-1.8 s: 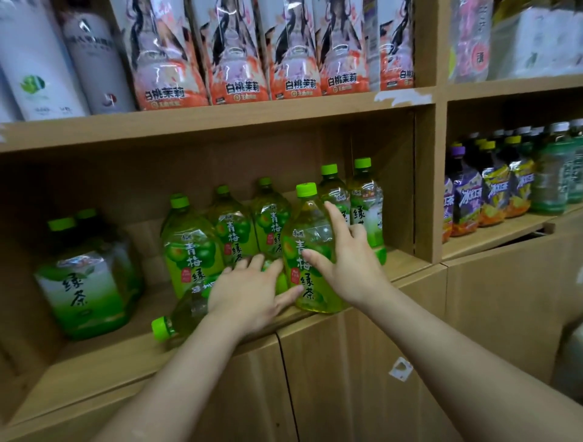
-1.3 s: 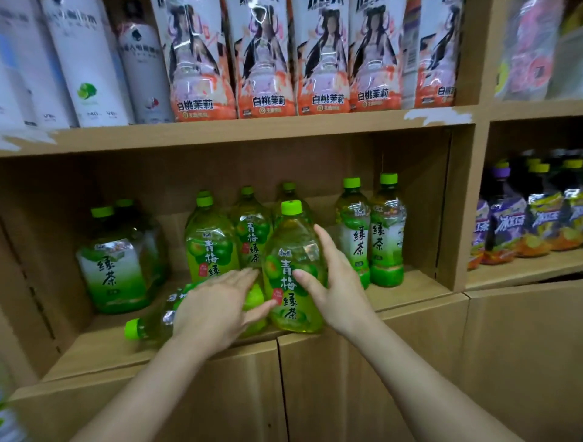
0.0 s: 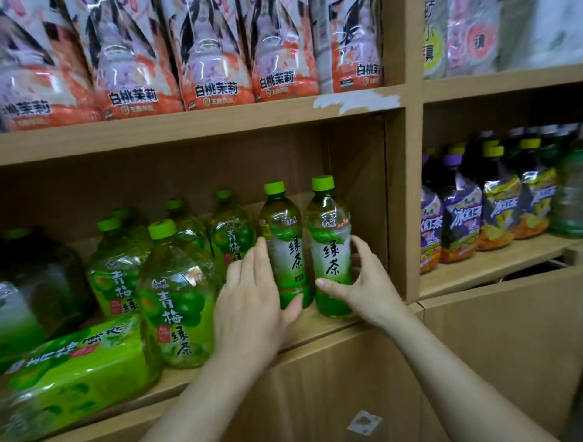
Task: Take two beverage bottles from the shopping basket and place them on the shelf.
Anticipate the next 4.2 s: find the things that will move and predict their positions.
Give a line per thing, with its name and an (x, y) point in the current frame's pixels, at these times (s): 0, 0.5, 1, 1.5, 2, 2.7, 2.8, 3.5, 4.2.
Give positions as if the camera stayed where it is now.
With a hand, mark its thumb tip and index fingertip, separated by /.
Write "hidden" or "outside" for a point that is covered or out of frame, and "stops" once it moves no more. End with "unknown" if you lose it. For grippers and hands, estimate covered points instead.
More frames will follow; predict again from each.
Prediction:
large green plum tea bottle: (178, 301) (178, 301) (178, 301) (178, 301) (178, 301) (178, 301) (178, 301) (204, 281) (176, 266)
large green plum tea bottle: (73, 378) (73, 378) (73, 378) (73, 378) (73, 378) (73, 378) (73, 378) (107, 369) (104, 368)
small green tea bottle: (285, 246) (290, 233) (294, 219) (294, 215) (294, 216) (289, 217) stops
small green tea bottle: (330, 248) (326, 228) (322, 213) stops
left hand: (301, 295)/(260, 245) (303, 247)/(274, 236) (304, 239)/(282, 229) (298, 234)/(288, 226) (296, 237)/(287, 228) (171, 299)/(188, 290) (147, 310)/(161, 297) (114, 325)/(111, 305) (125, 283)/(90, 258)
right hand: (316, 282)/(340, 241) (318, 256)/(340, 237) (324, 233)/(333, 222) (323, 242)/(327, 217) (318, 247)/(323, 216) (189, 283)/(195, 251) (160, 289)/(201, 233) (192, 286)/(212, 221) (165, 272)/(191, 222)

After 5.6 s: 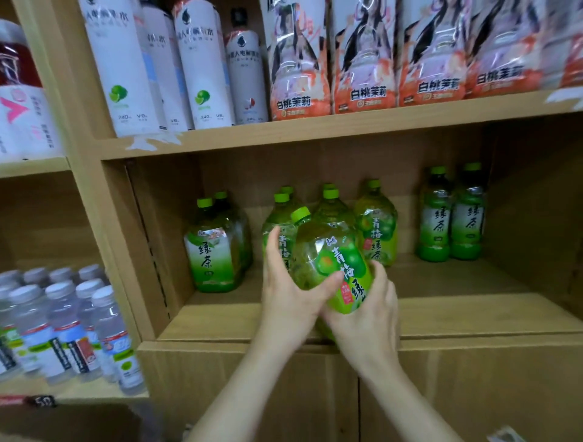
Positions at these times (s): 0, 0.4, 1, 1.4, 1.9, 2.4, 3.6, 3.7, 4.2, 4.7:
large green plum tea bottle: (332, 269) (375, 277) (393, 247) (382, 240) (381, 239) stops
left hand: (346, 281)/(286, 226) (380, 310)/(337, 256) (320, 272)/(321, 224) (316, 272)/(313, 232) (324, 261)/(319, 221) (441, 278)/(451, 272) unknown
right hand: (314, 297)/(372, 262) (376, 303)/(401, 256) (368, 251)/(419, 208) (370, 255)/(402, 205) (386, 262)/(404, 202) (521, 352)/(492, 314) unknown

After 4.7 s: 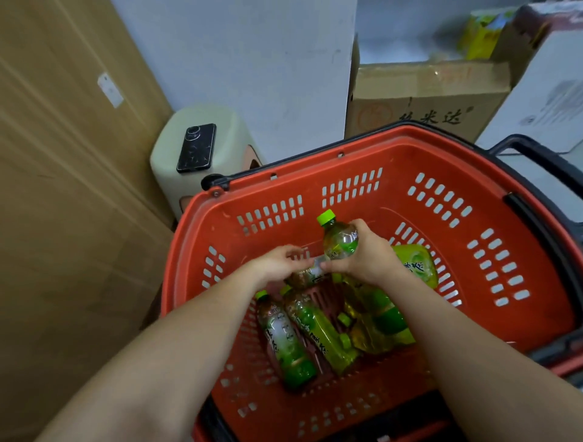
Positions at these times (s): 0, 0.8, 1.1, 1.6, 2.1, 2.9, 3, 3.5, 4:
small yellow-green plum tea bottle: (321, 333) (331, 328) (289, 271) hidden hidden hidden hidden hidden hidden
left hand: (315, 259)/(305, 252) (343, 297)/(315, 268) (300, 249)/(260, 198) unknown
right hand: (318, 266)/(347, 226) (328, 262)/(350, 228) (304, 253)/(341, 212) unknown

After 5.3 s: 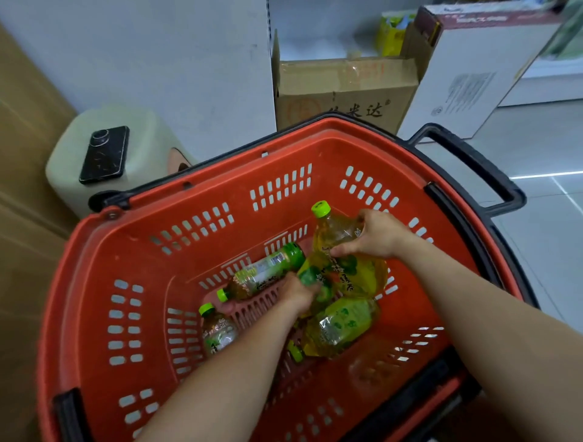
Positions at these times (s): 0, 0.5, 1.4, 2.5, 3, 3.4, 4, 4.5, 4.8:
large green plum tea bottle: (348, 255) (355, 247) outside hidden hidden hidden hidden hidden hidden
right hand: (328, 253)/(350, 225) (333, 245)/(356, 210) unknown

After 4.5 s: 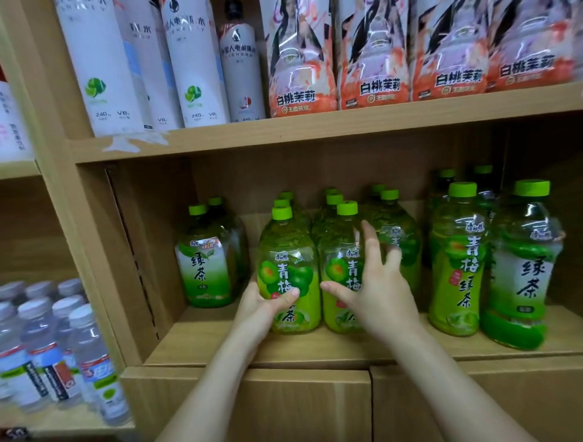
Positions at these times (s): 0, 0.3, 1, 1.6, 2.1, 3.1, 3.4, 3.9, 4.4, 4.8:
small yellow-green plum tea bottle: (458, 260) (458, 260) (458, 260) (467, 256) (481, 234) (467, 228) (469, 225) (498, 231) stops
small green tea bottle: (522, 266) (522, 266) (522, 266) (528, 261) (538, 248) (502, 225) stops
left hand: (300, 294)/(287, 278) (307, 293)/(265, 258) (340, 288)/(345, 242) (489, 288)/(437, 269) (490, 261)/(450, 239) (471, 263)/(451, 246) (475, 260)/(448, 239) outside unknown
right hand: (321, 282)/(367, 220) (322, 282)/(366, 220) (482, 235)/(510, 183) (514, 289)/(554, 254) (530, 270)/(571, 256) (501, 261)/(500, 232) (533, 276)/(527, 235) outside unknown

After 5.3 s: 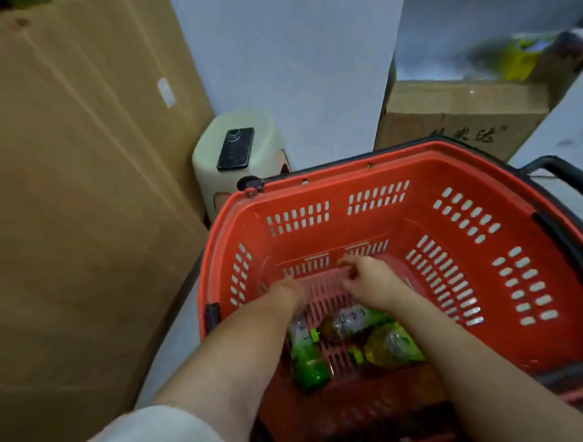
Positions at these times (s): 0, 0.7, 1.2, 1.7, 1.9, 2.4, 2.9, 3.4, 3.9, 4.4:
small green tea bottle: (304, 349) (391, 287) (421, 278) (418, 275) (396, 278) hidden hidden hidden hidden hidden
small green tea bottle: (353, 322) (353, 322) (375, 319) (365, 284) (298, 271) hidden hidden hidden hidden hidden
left hand: (296, 313)/(298, 300) (358, 280)/(381, 230) (375, 347)/(363, 315) (349, 299)/(354, 263) (267, 289)/(300, 231) unknown
right hand: (342, 278)/(334, 260) (346, 281)/(366, 238) (378, 263)/(410, 234) (368, 264)/(395, 228) (349, 262)/(362, 218) unknown

